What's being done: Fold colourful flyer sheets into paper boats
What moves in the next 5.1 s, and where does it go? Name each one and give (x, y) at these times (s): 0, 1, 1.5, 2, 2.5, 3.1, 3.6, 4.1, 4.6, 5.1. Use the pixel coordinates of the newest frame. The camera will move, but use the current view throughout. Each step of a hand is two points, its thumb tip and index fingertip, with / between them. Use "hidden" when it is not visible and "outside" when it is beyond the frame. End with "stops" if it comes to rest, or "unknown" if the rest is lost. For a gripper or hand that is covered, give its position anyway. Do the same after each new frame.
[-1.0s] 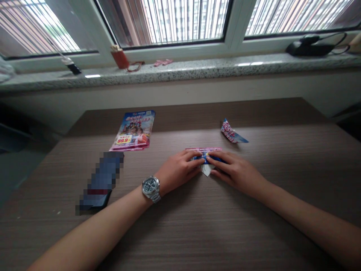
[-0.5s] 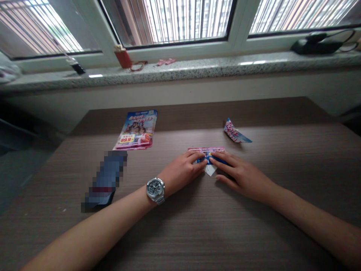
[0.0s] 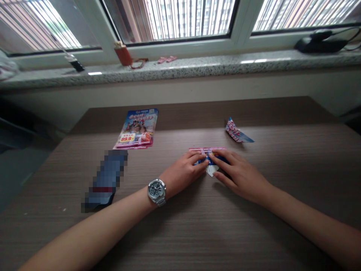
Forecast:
partly folded colourful flyer: (209, 160) (209, 161) (206, 160) (208, 159) (208, 162) (212, 166) stops
left hand: (206, 171)/(211, 165) (207, 175)/(210, 157) (195, 172)/(201, 157) (182, 176)/(191, 163) (204, 189)/(208, 170) (216, 198)/(220, 178) (215, 196)/(218, 175) (216, 198)/(219, 175) (215, 198)/(218, 175) (211, 202)/(221, 183)
right hand: (215, 174)/(209, 156) (214, 175)/(209, 156) (214, 178)/(209, 157) (215, 175)/(209, 155) (217, 173)/(206, 158) (220, 170)/(208, 163) (211, 161)/(212, 161) (209, 148)/(211, 151) (210, 146)/(212, 148) (222, 170)/(212, 160)

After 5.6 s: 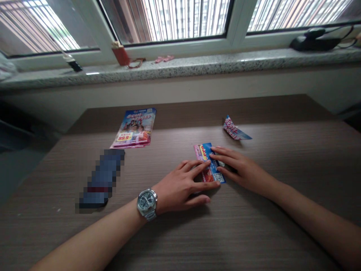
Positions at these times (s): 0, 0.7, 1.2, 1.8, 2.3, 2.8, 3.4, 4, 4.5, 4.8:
partly folded colourful flyer: (209, 162) (210, 162) (210, 162) (210, 163) (209, 165) (209, 166) (208, 164) (214, 174) (214, 169) (210, 160)
left hand: (209, 201)/(220, 185) (208, 202)/(220, 189) (208, 202)/(216, 184) (207, 201)/(219, 187) (205, 189)/(215, 173) (204, 182)/(215, 172) (203, 185)/(214, 172) (197, 171)/(204, 161) (194, 166)/(201, 163) (194, 164)/(196, 158)
right hand: (220, 169)/(209, 157) (221, 169)/(212, 159) (221, 169)/(213, 159) (221, 169)/(212, 160) (227, 173)/(214, 167) (233, 174)/(214, 172) (227, 175)/(215, 171) (230, 176)/(220, 171) (228, 175)/(222, 170) (226, 172)/(221, 164)

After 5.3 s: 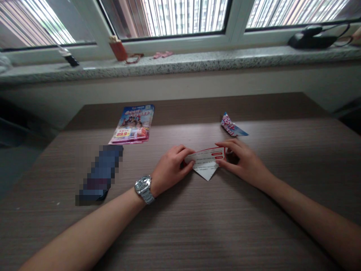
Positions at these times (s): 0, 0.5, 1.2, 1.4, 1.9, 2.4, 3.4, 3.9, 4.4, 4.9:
left hand: (193, 163)/(196, 156) (194, 164)/(197, 148) (195, 164)/(200, 156) (196, 164)/(201, 159) (200, 171)/(205, 164) (200, 172)/(205, 165) (200, 172)/(205, 166) (200, 172)/(204, 166) (202, 175)/(208, 166) (203, 176)/(209, 166)
right hand: (219, 160)/(216, 145) (216, 163)/(212, 148) (216, 167)/(209, 160) (215, 173)/(207, 164) (216, 173)/(206, 166) (217, 174)/(206, 170) (216, 175)/(205, 171) (216, 175)/(206, 168) (216, 172)/(208, 166) (216, 172)/(208, 162)

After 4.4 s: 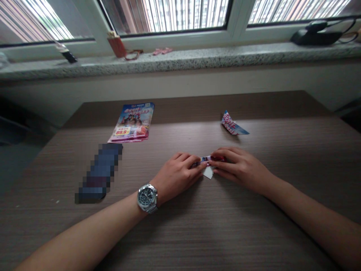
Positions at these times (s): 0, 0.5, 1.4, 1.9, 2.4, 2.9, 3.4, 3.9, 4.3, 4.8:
partly folded colourful flyer: (207, 165) (208, 165) (208, 165) (209, 166) (206, 163) (199, 156) (199, 156) (200, 155) (205, 162) (206, 163)
left hand: (202, 174)/(208, 165) (203, 175)/(209, 165) (203, 175)/(210, 165) (202, 175)/(209, 167) (202, 175)/(204, 161) (199, 167)/(201, 154) (199, 166)/(202, 153) (199, 166)/(202, 153) (201, 175)/(208, 161) (205, 180)/(211, 166)
right hand: (216, 171)/(208, 164) (216, 170)/(208, 160) (217, 168)/(209, 158) (227, 165)/(219, 162) (227, 171)/(215, 168) (219, 174)/(205, 164) (219, 179)/(204, 168) (222, 187)/(207, 178) (220, 169)/(207, 159) (220, 168)/(208, 159)

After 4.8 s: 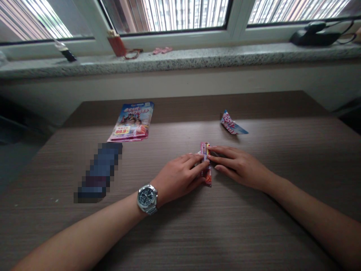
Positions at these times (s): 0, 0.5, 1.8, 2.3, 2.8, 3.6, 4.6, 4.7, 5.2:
left hand: (204, 179)/(210, 165) (211, 193)/(215, 174) (211, 193)/(215, 174) (211, 194)/(215, 174) (211, 194)/(215, 173) (208, 189)/(214, 171) (203, 179)/(209, 162) stops
right hand: (219, 167)/(207, 158) (213, 158)/(213, 158) (212, 153)/(212, 155) (209, 142)/(211, 144) (211, 150)/(211, 151) (211, 151)/(212, 152) (213, 175)/(214, 175) (213, 177)/(214, 177) (213, 182)/(212, 180)

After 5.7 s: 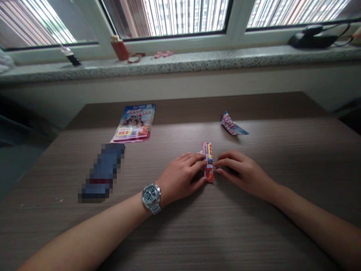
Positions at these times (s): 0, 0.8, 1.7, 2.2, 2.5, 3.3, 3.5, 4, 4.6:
partly folded colourful flyer: (208, 162) (206, 157) (207, 162) (207, 162) (207, 162) (205, 156) stops
left hand: (207, 179)/(210, 163) (204, 172)/(207, 158) (201, 171)/(207, 163) (203, 169)/(207, 163) (202, 168)/(206, 163) (199, 161)/(203, 158) (199, 160)/(202, 158) (197, 162)/(205, 154) (198, 163)/(204, 154)
right hand: (219, 171)/(213, 168) (219, 170)/(210, 160) (218, 171)/(211, 165) (218, 171)/(211, 166) (218, 170)/(211, 164) (213, 172)/(207, 163) (211, 168)/(204, 160) (208, 169)/(202, 165) (209, 167)/(202, 163)

